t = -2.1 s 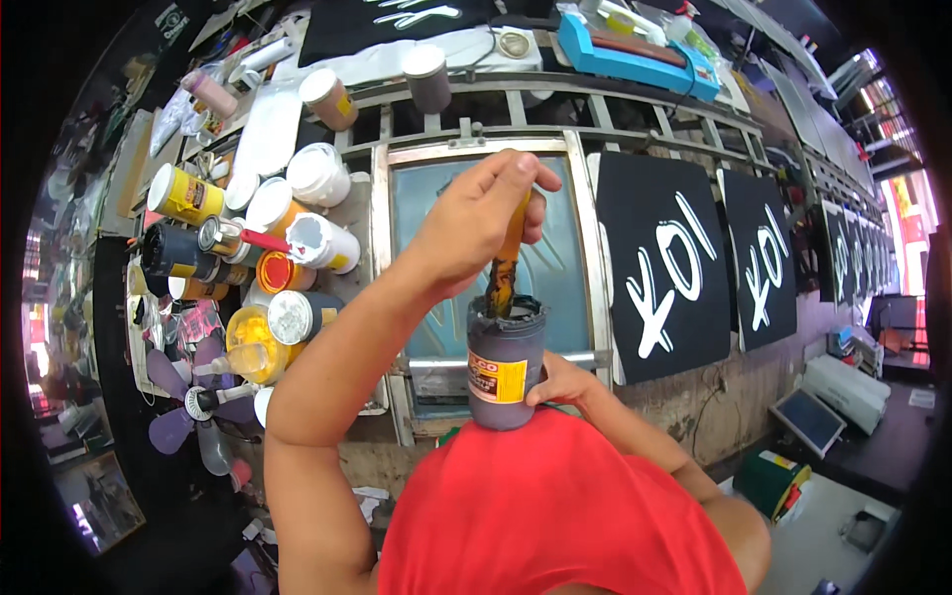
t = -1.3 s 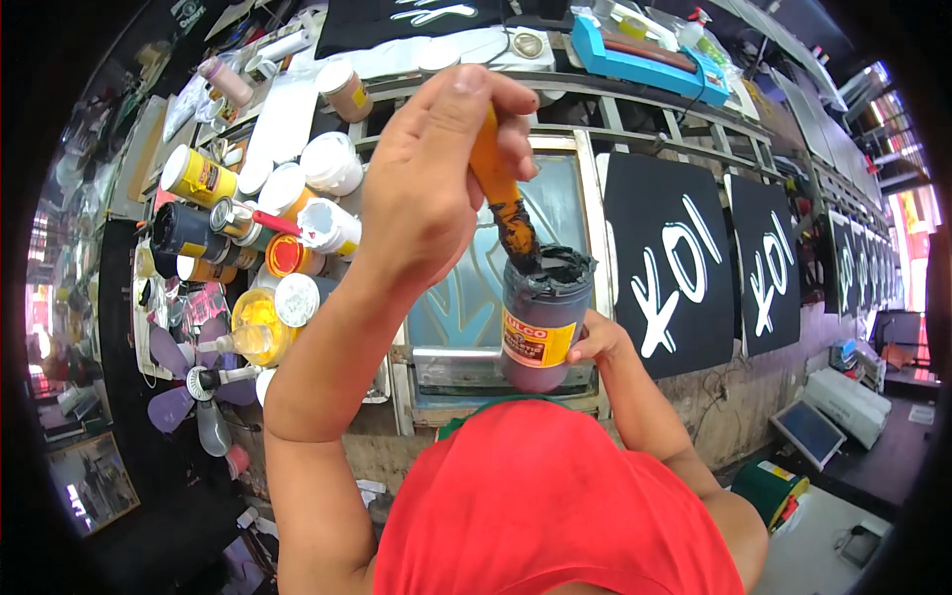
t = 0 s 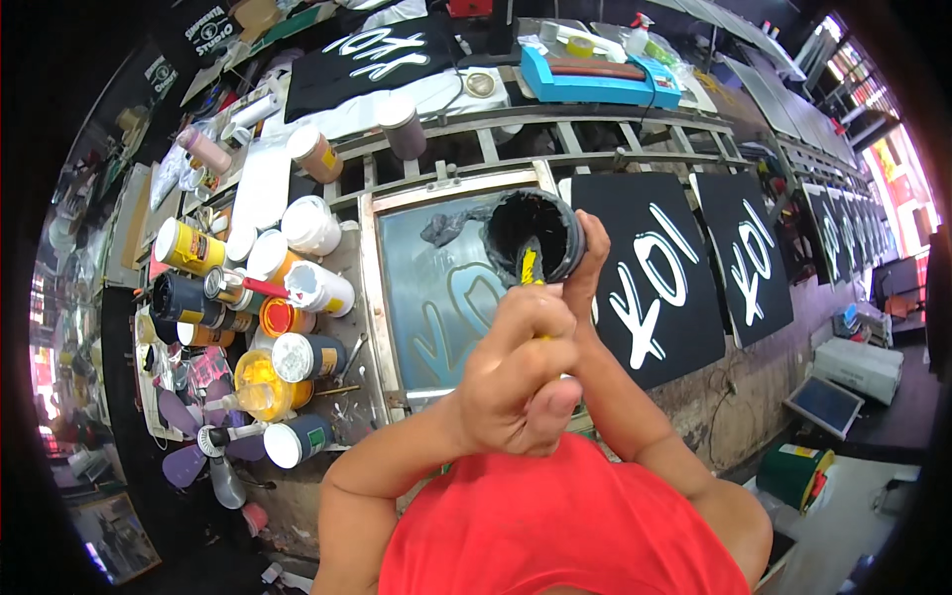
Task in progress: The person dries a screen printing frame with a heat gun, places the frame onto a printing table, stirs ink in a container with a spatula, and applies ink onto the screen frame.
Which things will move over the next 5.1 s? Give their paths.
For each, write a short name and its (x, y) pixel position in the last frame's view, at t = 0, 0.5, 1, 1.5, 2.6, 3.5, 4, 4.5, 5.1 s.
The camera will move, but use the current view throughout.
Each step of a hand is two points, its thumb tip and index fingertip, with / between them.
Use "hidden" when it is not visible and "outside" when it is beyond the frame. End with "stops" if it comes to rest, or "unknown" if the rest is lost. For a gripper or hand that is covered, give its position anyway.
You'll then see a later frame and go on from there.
dark ink jar with yellow label: (533, 238) (545, 247) (553, 259) (562, 283) (580, 307) (583, 302) (576, 282) (559, 269) (541, 235)
yellow-handled ink spatula: (530, 266) (538, 272) (538, 290) (565, 319) (422, 276) (442, 279) (431, 238) (416, 233) (420, 246)
left hand: (554, 448)/(556, 427) (557, 397)/(571, 378) (557, 469)/(536, 453) (591, 463)/(569, 459) (259, 261)/(269, 282) (306, 266)/(311, 279) (269, 238)/(278, 262) (263, 243)/(273, 261) (313, 270)/(322, 284)
right hand: (518, 259)/(585, 215) (517, 256)/(598, 217) (511, 295)/(558, 223) (541, 329)/(545, 257) (601, 348)/(563, 292) (587, 350)/(567, 287) (575, 333)/(574, 262) (561, 316)/(574, 240) (522, 274)/(571, 229)

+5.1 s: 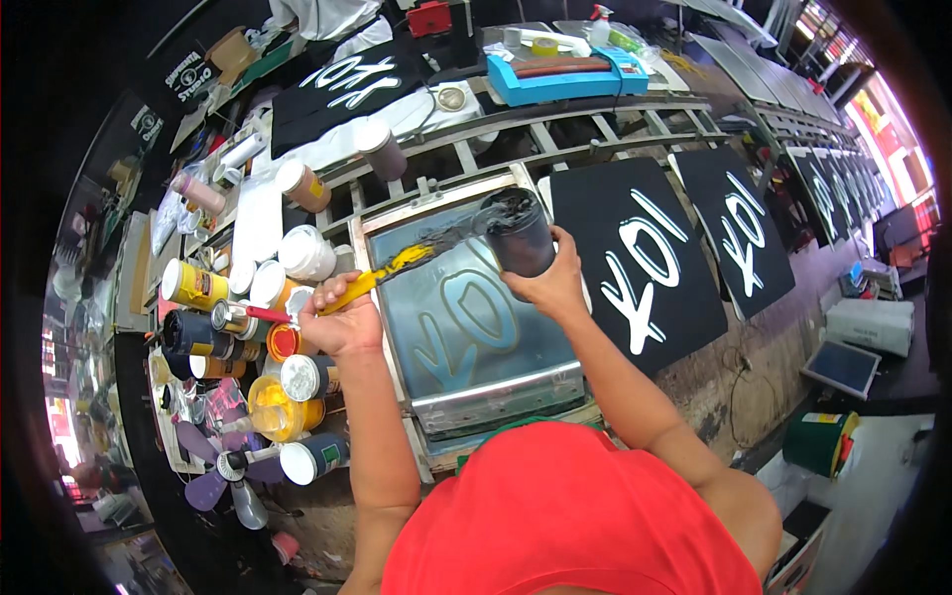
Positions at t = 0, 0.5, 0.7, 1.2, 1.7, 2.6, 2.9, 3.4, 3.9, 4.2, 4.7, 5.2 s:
dark ink jar with yellow label: (519, 234) (512, 237) (523, 242) (571, 273) (571, 273) (555, 245) (552, 210) (526, 203) (547, 224) (570, 239) (576, 268) (591, 267)
yellow-handled ink spatula: (405, 259) (380, 259) (364, 250) (353, 287) (418, 293) (446, 313) (458, 300) (464, 295) (412, 267) (399, 257) (403, 289) (407, 292)
left hand: (308, 293)/(317, 304) (292, 293)/(299, 299) (281, 288)/(289, 284) (317, 341)/(327, 332) (400, 360)/(407, 341) (404, 371)/(428, 375) (426, 364)/(440, 363) (453, 360)/(468, 356) (391, 322)/(412, 327) (377, 291)/(375, 276) (412, 326)/(405, 300) (417, 326)/(409, 305)
right hand: (505, 274)/(548, 224) (512, 275)/(547, 225) (518, 272)/(552, 219) (602, 284)/(546, 258) (591, 317)/(556, 256) (562, 291)/(566, 218) (535, 256)/(581, 201) (516, 240)/(568, 193) (539, 256)/(578, 212) (555, 271)/(599, 229) (559, 293)/(602, 254) (572, 289)/(616, 258)

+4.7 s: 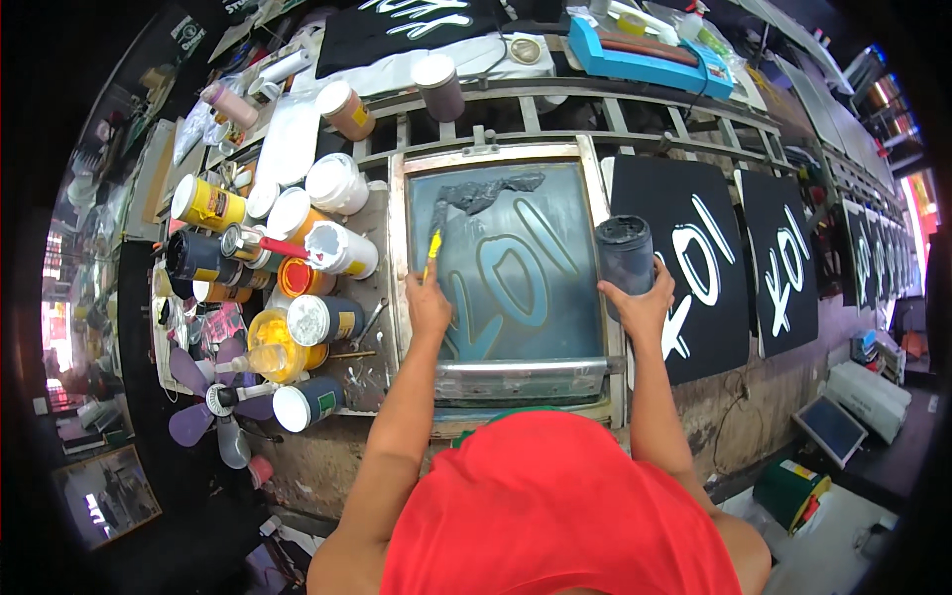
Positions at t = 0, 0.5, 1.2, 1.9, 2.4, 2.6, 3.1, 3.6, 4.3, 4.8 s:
dark ink jar with yellow label: (625, 263) (640, 266) (642, 272) (645, 270) (624, 226) (629, 220) (666, 230) (688, 224) (703, 254) (686, 267)
yellow-handled ink spatula: (436, 239) (439, 244) (525, 220) (541, 219) (365, 185) (406, 223) (529, 232) (691, 258) (761, 316) (672, 307)
left hand: (437, 281)/(436, 252) (443, 282)/(439, 258) (514, 250)/(511, 241) (529, 248)/(526, 241) (307, 238)/(303, 230) (281, 272)/(265, 256) (591, 309)/(616, 289) (620, 318)/(651, 293) (734, 379)/(770, 333) (635, 375)/(681, 345)
right hand: (602, 285)/(655, 256) (616, 284)/(667, 263) (620, 290)/(670, 268) (621, 289)/(674, 266) (607, 261)/(652, 209) (610, 256)/(654, 184) (620, 273)/(674, 172) (654, 274)/(715, 162) (678, 306)/(725, 188) (671, 308)/(711, 207)

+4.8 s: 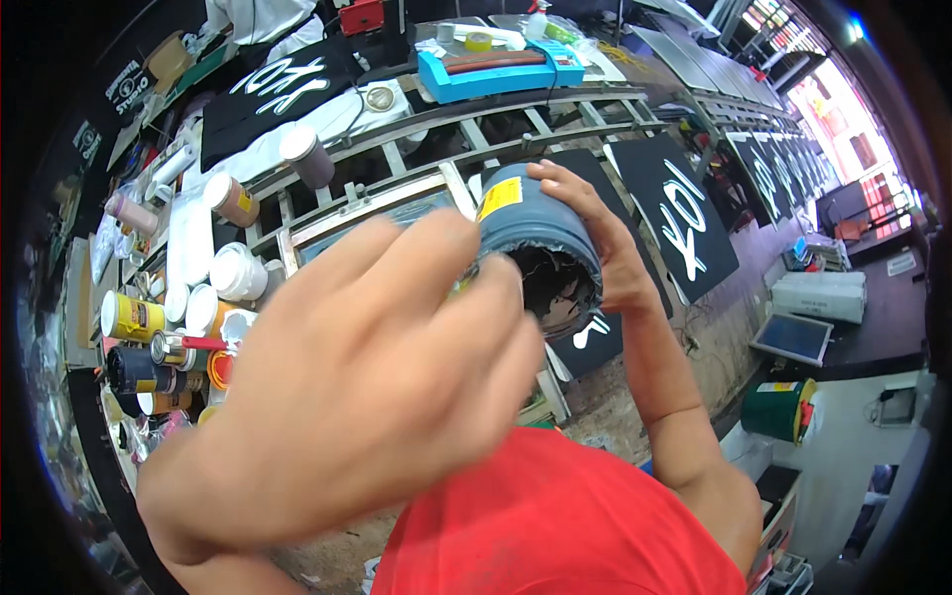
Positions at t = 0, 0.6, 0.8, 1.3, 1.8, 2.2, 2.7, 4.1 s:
dark ink jar with yellow label: (538, 248) (562, 207) (577, 202) (577, 171) (570, 170) (637, 158) (654, 79) (726, 90)
yellow-handled ink spatula: (464, 283) (551, 212) (551, 228) (572, 161) (537, 186) hidden hidden hidden
left hand: (458, 353)/(481, 312) (465, 321)/(503, 260) (470, 303)/(509, 263) (468, 238)/(523, 223) (441, 264)/(473, 248) (528, 216)/(581, 188) unknown
right hand: (543, 291)/(539, 186) (549, 262)/(584, 138) (560, 264)/(596, 125) (555, 224)/(599, 103) (557, 210)/(617, 105) (581, 205)/(661, 94) (593, 177)/(686, 87) (667, 118)/(743, 73)

